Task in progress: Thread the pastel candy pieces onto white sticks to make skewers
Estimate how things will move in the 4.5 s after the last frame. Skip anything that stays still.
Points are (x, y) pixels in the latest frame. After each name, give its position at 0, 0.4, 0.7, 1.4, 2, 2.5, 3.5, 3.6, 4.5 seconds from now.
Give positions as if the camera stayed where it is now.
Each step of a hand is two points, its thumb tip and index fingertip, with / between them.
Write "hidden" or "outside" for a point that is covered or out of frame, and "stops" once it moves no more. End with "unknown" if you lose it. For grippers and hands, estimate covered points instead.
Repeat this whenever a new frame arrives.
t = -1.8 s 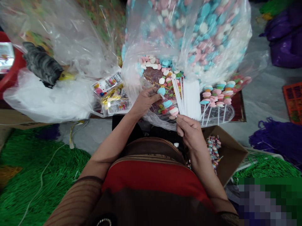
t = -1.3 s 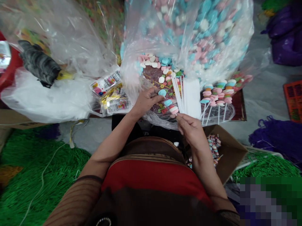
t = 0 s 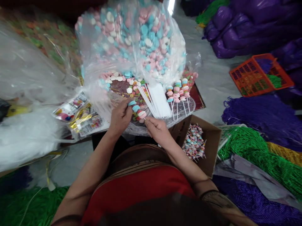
pink and blue candy skewer: (139, 112) (172, 91) (187, 85) (183, 87) stops
blue marshmallow candy: (132, 103) (169, 82) (185, 76) (182, 79) stops
left hand: (130, 107)/(134, 100) (127, 103)/(127, 95) (127, 104)/(130, 101) (129, 107)/(135, 104) (133, 106)/(139, 104) (134, 107)/(133, 104) (141, 132)/(141, 138) (139, 126)/(140, 130) (136, 103)/(140, 105)
right hand: (142, 120)/(137, 123) (173, 102)/(169, 103) (186, 94)/(186, 92) (158, 96)/(159, 97) (140, 116)/(144, 120) (140, 119)/(140, 121) (146, 107)/(144, 112) (144, 110)/(143, 117) (139, 118)/(134, 116)

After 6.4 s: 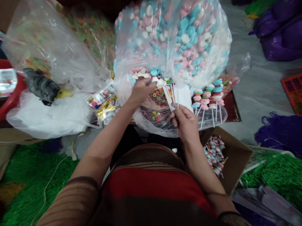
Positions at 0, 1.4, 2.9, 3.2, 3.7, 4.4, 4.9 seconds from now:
white skewer stick: (178, 108) (179, 113) (162, 117) (165, 117) (176, 111) (176, 111) (167, 114)
white marshmallow candy: hidden (155, 102) (149, 98) (162, 108) (176, 104) (176, 105) (166, 109)
right hand: (174, 107)/(169, 104) (172, 110)/(168, 106) (159, 120)/(155, 119) (161, 115)/(159, 120) (173, 111)/(171, 114) (172, 112)/(170, 114) (165, 117)/(160, 116)

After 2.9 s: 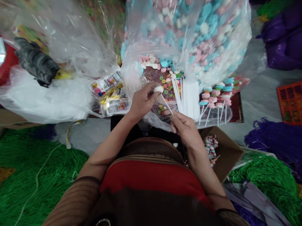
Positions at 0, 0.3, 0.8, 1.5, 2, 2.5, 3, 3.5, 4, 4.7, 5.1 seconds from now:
white skewer stick: (170, 110) (173, 110) (186, 105) (185, 106) (175, 108) (172, 110) (173, 111) (171, 111) stops
white marshmallow candy: (159, 90) (171, 102) (187, 99) (186, 100) (174, 103) (171, 105) (171, 105) (169, 105) stops
green gummy ring: hidden hidden hidden hidden (161, 81) (164, 81) (168, 85) (164, 92) (168, 92) (165, 93) (167, 96)
left hand: (162, 94)/(161, 88) (169, 105)/(173, 100) (167, 90)/(166, 92) (159, 86)/(160, 87) (162, 82)/(162, 82) (166, 79)/(160, 81) (168, 81)/(167, 84) (164, 81)/(164, 86) (163, 84)/(162, 85) (166, 86)/(164, 87) (167, 89)/(171, 88)
right hand: (168, 113)/(162, 112) (170, 109)/(166, 114) (183, 105)/(180, 108) (182, 106)/(178, 109) (174, 111)/(166, 110) (170, 113)/(163, 111) (170, 114)/(164, 110) (168, 115)/(164, 112) (169, 114)/(163, 110) (167, 115)/(160, 112) (166, 114)/(161, 111)

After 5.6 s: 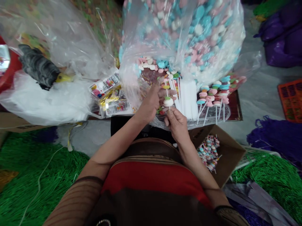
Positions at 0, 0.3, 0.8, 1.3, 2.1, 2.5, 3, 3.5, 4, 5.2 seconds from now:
white skewer stick: (169, 109) (169, 109) (175, 105) (175, 106) (172, 107) (180, 91) (176, 91) (176, 91) (177, 90) (168, 112)
white marshmallow candy: (168, 102) (168, 103) (175, 100) (175, 101) (172, 102) (181, 82) (177, 83) (176, 82) (178, 82) (165, 107)
green gummy ring: (168, 99) (168, 99) (175, 95) (175, 97) (173, 98) (182, 76) (177, 76) (177, 75) (179, 76) (164, 101)
blue marshmallow candy: hidden hidden hidden hidden (157, 67) (168, 86) (168, 88) (166, 90) (168, 94) (159, 87)
pink marshmallow candy: hidden hidden hidden hidden (160, 72) (171, 92) (168, 94) (168, 96) hidden (166, 89)
left hand: (161, 77)/(173, 81) (169, 89)/(175, 98) (170, 83)/(173, 90) (150, 68)/(153, 66) (155, 68)/(158, 68) (167, 87)/(168, 87) (166, 91)/(166, 89) (169, 91)/(164, 92) (168, 89)/(166, 94) (156, 82)/(159, 84)
right hand: (168, 109)/(162, 110) (167, 109)/(163, 111) (174, 104)/(169, 107) (174, 106)/(168, 108) (172, 106)/(167, 108) (174, 91)/(173, 89) (166, 92)/(168, 87) (170, 90)/(169, 91) (171, 91)/(169, 91) (169, 114)/(164, 112)

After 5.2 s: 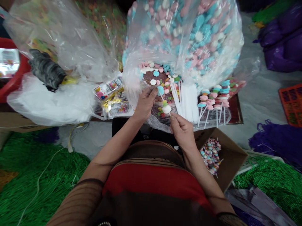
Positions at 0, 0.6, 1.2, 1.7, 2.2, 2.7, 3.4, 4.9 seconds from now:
white skewer stick: (169, 114) (169, 114) (172, 112) (178, 108) (178, 108) (179, 109) (171, 110) (170, 110)
white marshmallow candy: (167, 109) (167, 109) (172, 107) (179, 102) (180, 103) (180, 103) (169, 104) (169, 105)
green gummy ring: (165, 104) (165, 104) (172, 102) (180, 98) (181, 99) (181, 99) (168, 100) (167, 101)
blue marshmallow candy: (160, 90) (162, 92) (172, 98) (181, 93) (181, 94) (181, 94) (166, 96) (166, 97)
orange gummy ring: hidden hidden hidden hidden hidden hidden (161, 85) (164, 94)
left hand: (157, 86)/(161, 87) (163, 93)/(163, 91) (168, 99)/(173, 95) (164, 84)/(164, 88) (162, 91)/(162, 90) (158, 85)/(159, 88) (160, 84)/(160, 86) (163, 92)/(166, 92)
right hand: (170, 117)/(165, 114) (169, 116)/(164, 116) (174, 110)/(169, 114) (174, 109)/(174, 108) (175, 109)/(174, 109) (175, 109)/(174, 109) (169, 110)/(164, 109) (168, 110)/(163, 111)

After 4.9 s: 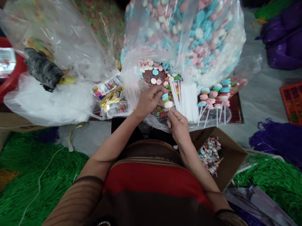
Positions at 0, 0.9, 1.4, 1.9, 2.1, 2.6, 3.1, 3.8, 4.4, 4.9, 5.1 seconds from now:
white skewer stick: (169, 110) (182, 107) (181, 107) (174, 113) (174, 113) (173, 111) (171, 113) (177, 108) (177, 108) (172, 112) (170, 113)
white marshmallow candy: (168, 104) (183, 102) (181, 102) (172, 108) (172, 107) (172, 106) (171, 108) (177, 103) (177, 103) (171, 107) (168, 107)
green gummy ring: (167, 100) (183, 97) (181, 98) (170, 103) (170, 103) (170, 101) (170, 104) (176, 99) (176, 99) (169, 102) (166, 104)
blue marshmallow candy: (165, 97) (184, 91) (181, 92) (168, 98) (169, 99) (168, 97) (170, 100) (176, 94) (176, 94) (167, 98) (165, 99)
orange gummy ring: (163, 93) (184, 88) (182, 89) (167, 95) (168, 95) (167, 94) hidden hidden hidden hidden hidden
green gummy ring: hidden hidden hidden (164, 87) (165, 88) (167, 91) (170, 96) (176, 89) (175, 89) (166, 93) (163, 95)
white marshmallow candy: (153, 81) (153, 81) (153, 81) (153, 81) (153, 81) (153, 81) (153, 81) (156, 81) (158, 82) (159, 86) (160, 86)
left hand: (163, 91)/(165, 91) (167, 94)/(166, 96) (167, 93)/(167, 95) (165, 86)/(161, 89) (167, 87)/(162, 89) (165, 82)/(166, 89) (168, 95)/(173, 99) (153, 83)/(154, 84) (158, 84)/(159, 85) (160, 83)/(155, 80) (161, 82)/(155, 78)
right hand: (167, 110)/(163, 110) (180, 107)/(176, 108) (178, 108)/(173, 108) (172, 113)/(167, 115) (172, 113)/(167, 114) (171, 112)/(167, 111) (171, 109)/(171, 116) (177, 106)/(174, 110) (177, 106)/(173, 110) (171, 110)/(167, 115) (169, 111)/(165, 115)

